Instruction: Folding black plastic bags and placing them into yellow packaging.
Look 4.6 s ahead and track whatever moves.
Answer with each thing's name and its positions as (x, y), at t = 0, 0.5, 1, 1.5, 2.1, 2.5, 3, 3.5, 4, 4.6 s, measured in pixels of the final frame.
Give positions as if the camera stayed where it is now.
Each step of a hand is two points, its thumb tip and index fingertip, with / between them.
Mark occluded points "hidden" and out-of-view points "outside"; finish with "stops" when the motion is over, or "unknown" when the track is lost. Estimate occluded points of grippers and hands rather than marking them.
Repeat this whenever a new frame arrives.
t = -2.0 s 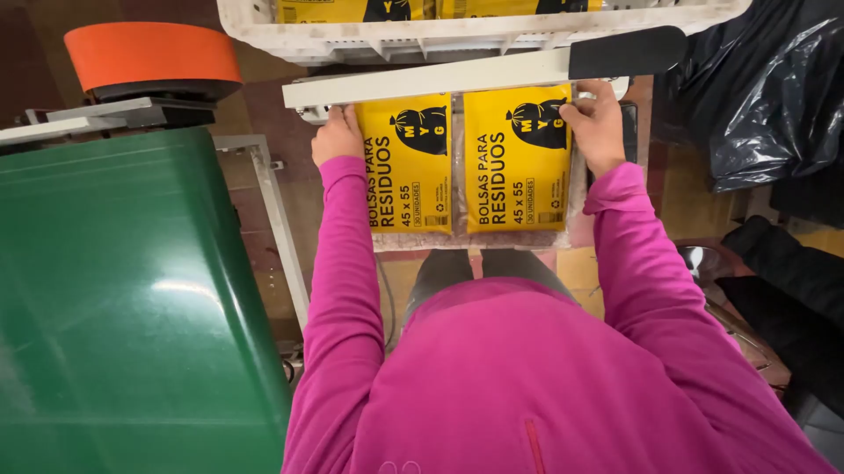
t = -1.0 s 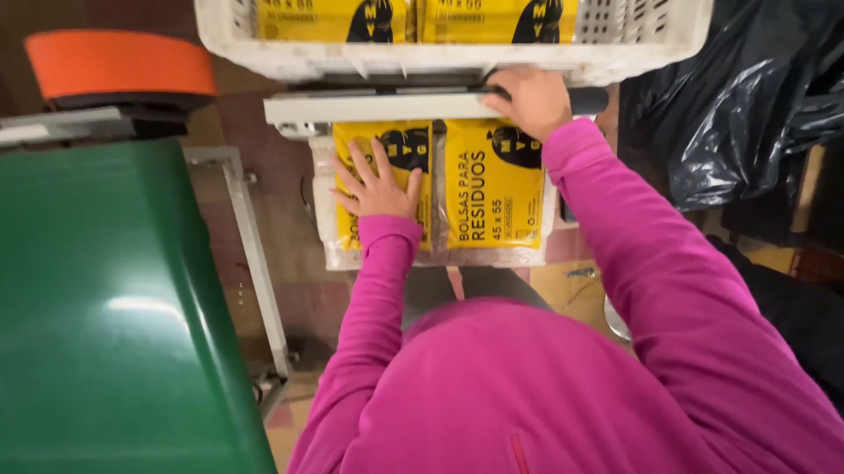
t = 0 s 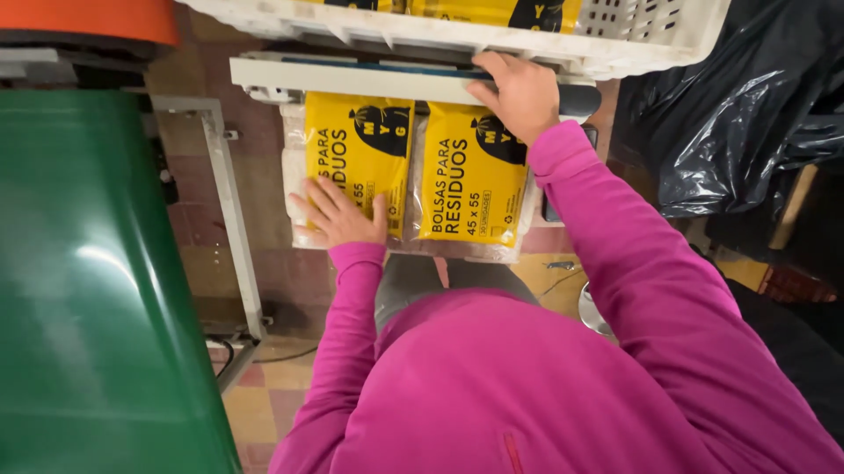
yellow pack of trash bags: (357, 165) (359, 165) (359, 165) (359, 165) (359, 165) (359, 165) (359, 165) (365, 166) (369, 173) (318, 211)
yellow pack of trash bags: (473, 174) (476, 170) (474, 165) (473, 163) (476, 164) (477, 162) (475, 173) (475, 173) (472, 177) (382, 215)
white heat sealer arm with black handle: (415, 86) (414, 83) (427, 82) (433, 82) (437, 83) (435, 82) (423, 75) (429, 80) (414, 70) (414, 70)
left hand: (380, 196)/(318, 177) (511, 198)/(467, 147) (503, 208)/(460, 158) (502, 211)/(457, 160) (501, 212)/(458, 162) (500, 211)/(456, 163) (402, 177)/(358, 157) (363, 177)/(300, 154) (358, 179)/(339, 169) (331, 213)/(306, 195)
right hand: (469, 84)/(479, 61) (472, 85)/(478, 62) (474, 83)/(482, 65) (474, 84)/(479, 65) (475, 84)/(479, 67) (473, 82)/(477, 69) (469, 80)/(484, 72) (492, 130)/(491, 121) (499, 174)/(512, 165) (410, 203)/(415, 191)

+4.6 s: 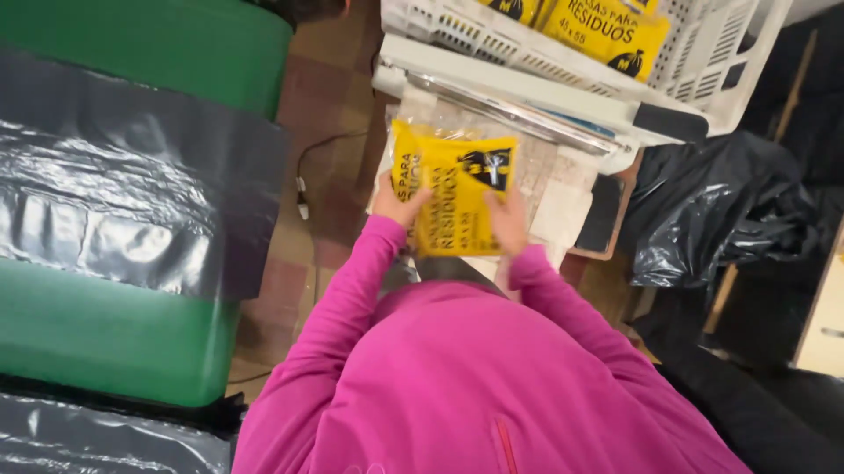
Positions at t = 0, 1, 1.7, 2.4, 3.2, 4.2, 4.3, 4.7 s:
yellow pack of trash bags: (466, 195) outside hidden hidden hidden hidden hidden hidden
black plastic bag: (105, 437) (105, 437) outside (0, 420) outside (43, 436) (53, 446) (64, 429)
left hand: (420, 183)/(397, 165) (250, 366)/(202, 378) outside outside outside (73, 446)/outside outside outside
right hand: (490, 192)/(493, 184) outside (50, 456)/(80, 454) (87, 363)/(87, 354) outside (26, 458)/outside (38, 435)/outside outside

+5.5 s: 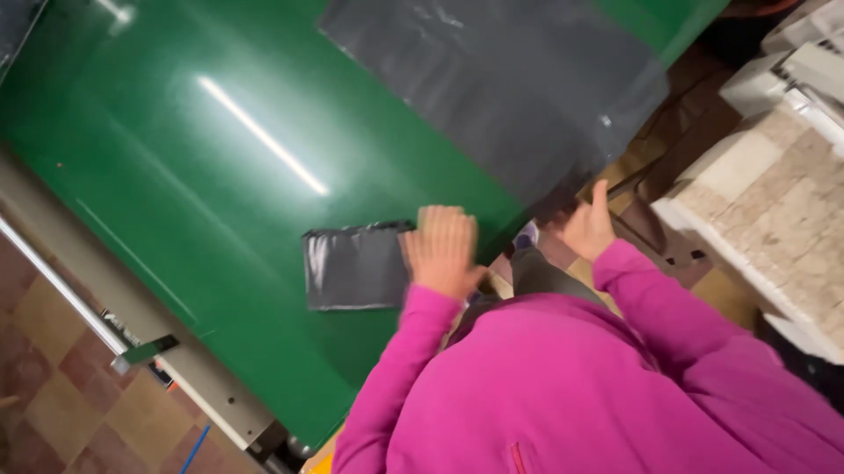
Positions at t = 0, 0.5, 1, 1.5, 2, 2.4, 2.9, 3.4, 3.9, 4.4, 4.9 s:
black plastic bag: (508, 79) (486, 51) (438, 72) (460, 70) (503, 59) (484, 72) (525, 81) (550, 72) (485, 126) (574, 100) (518, 164)
yellow printed packaging sleeve: outside outside outside outside outside outside outside outside outside (365, 415) (314, 326)
left hand: (482, 271)/(464, 217) (522, 147)/(523, 128) (400, 127)/(393, 119) (395, 117)/(392, 129) (444, 77)/(417, 53) (494, 138)/(430, 107) (468, 87)/(487, 112) (506, 42)/(491, 53) (422, 388)/(423, 390) (372, 388)/(372, 393) (378, 296)/(372, 299)
right hand: (603, 178)/(552, 184) (642, 96)/(681, 31) outside outside (491, 79)/(480, 32) (520, 50)/outside (561, 129)/(551, 116) (583, 40)/outside (496, 113)/(498, 110) (584, 90)/(586, 78) (530, 150)/(525, 141)

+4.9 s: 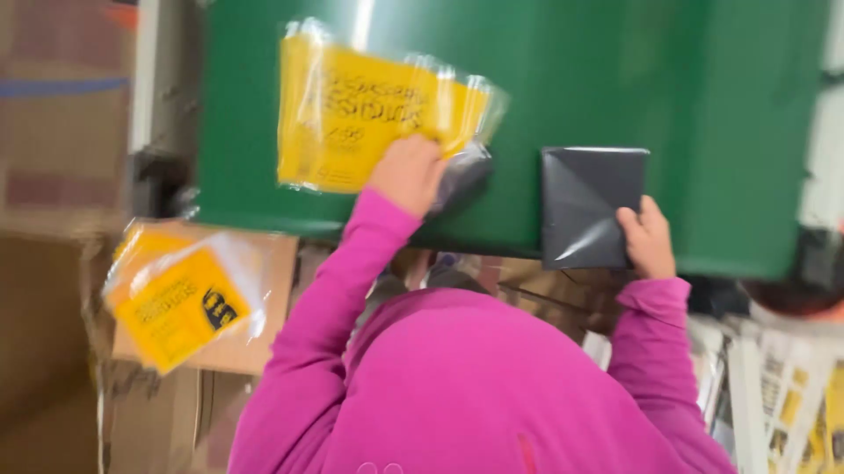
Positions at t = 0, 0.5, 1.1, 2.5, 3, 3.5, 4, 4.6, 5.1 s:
black plastic bag: (462, 178) (462, 178) (462, 178) (418, 159) (466, 156) (455, 187) (510, 213) (432, 203) (427, 198)
black plastic bag: (593, 207) (613, 246) (566, 217) hidden hidden hidden hidden hidden hidden
yellow printed packaging sleeve: (380, 118) (560, 95) (599, 97) (594, 133) stops
yellow printed packaging sleeve: (182, 305) (182, 305) (182, 305) (182, 305) (191, 296) (137, 256) (406, 59) (428, 62) (406, 85)
left hand: (442, 164)/(435, 160) (570, 165)/(567, 155) (574, 175)/(569, 157) (400, 143)/(380, 120) (239, 272)/(233, 278) (157, 250)/(168, 247) (438, 148)/(428, 126) (453, 135)/(455, 127) (372, 153)/(361, 143)
right hand: (621, 208)/(622, 200) (643, 254)/(639, 236) (607, 182)/(610, 181) (457, 135)/(474, 100) (493, 160)/(501, 160) (482, 178)/(478, 162) (544, 210)/(536, 194) (447, 187)/(455, 161) (466, 133)/(465, 136)

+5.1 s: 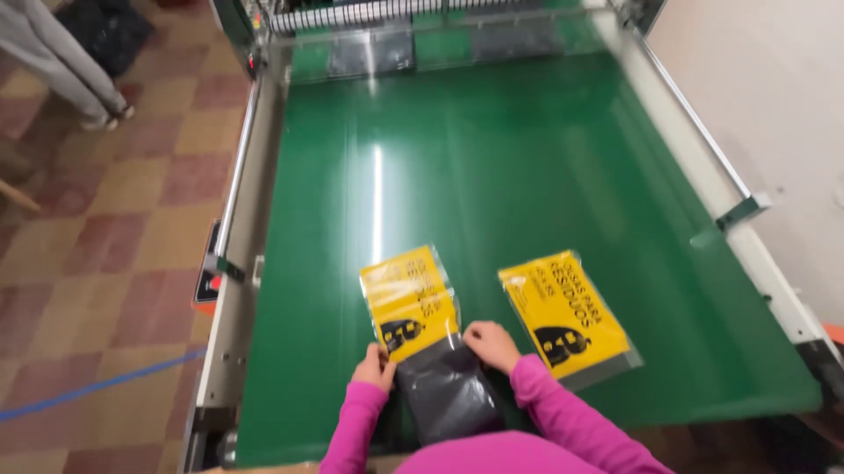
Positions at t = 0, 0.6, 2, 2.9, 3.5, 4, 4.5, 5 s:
yellow printed packaging sleeve: (567, 317) (567, 317) hidden (780, 432) outside outside outside outside
yellow printed packaging sleeve: (410, 303) (424, 323) (574, 290) outside outside outside outside outside
left hand: (394, 360)/(384, 354) (403, 384)/(398, 380) (619, 324)/(599, 272) outside/(744, 447) outside outside outside outside
right hand: (465, 327)/(466, 329) (486, 357)/(487, 362) (632, 339)/(633, 335) outside outside outside outside outside

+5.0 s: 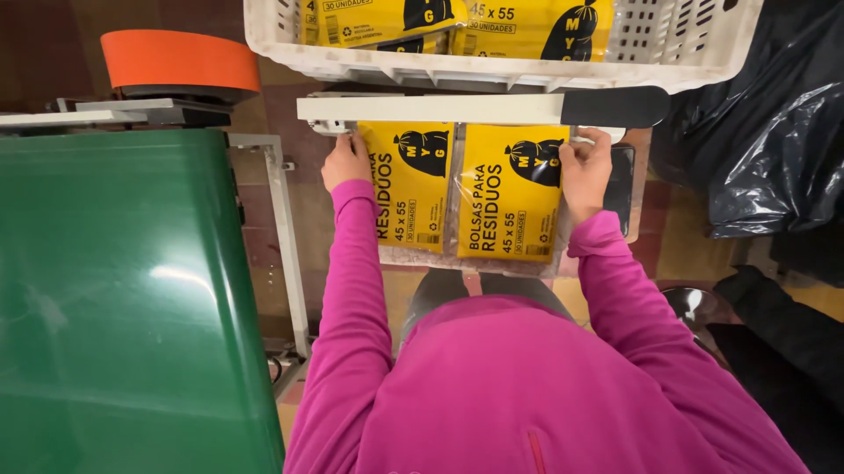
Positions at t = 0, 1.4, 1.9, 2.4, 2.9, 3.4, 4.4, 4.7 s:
white heat sealer arm with black handle: (481, 108) (437, 115) (461, 114) (429, 118) (425, 113) (434, 113) stops
yellow printed packaging sleeve: (405, 186) (399, 179) stops
yellow printed packaging sleeve: (512, 192) (497, 197) (493, 222) (495, 190) (490, 194) (490, 194) (500, 193) (495, 189)
left hand: (356, 134)/(352, 144) (467, 178)/(404, 144) (494, 188)/(471, 168) (531, 206)/(508, 154) (463, 160)/(442, 146) (434, 176)/(369, 158) (521, 185)/(486, 143) (543, 190)/(492, 144)
right hand: (565, 145)/(579, 132) (487, 113)/(495, 98) (487, 112)/(493, 93) (484, 111)/(488, 101) (485, 111)/(489, 99) (488, 112)/(492, 102) stops

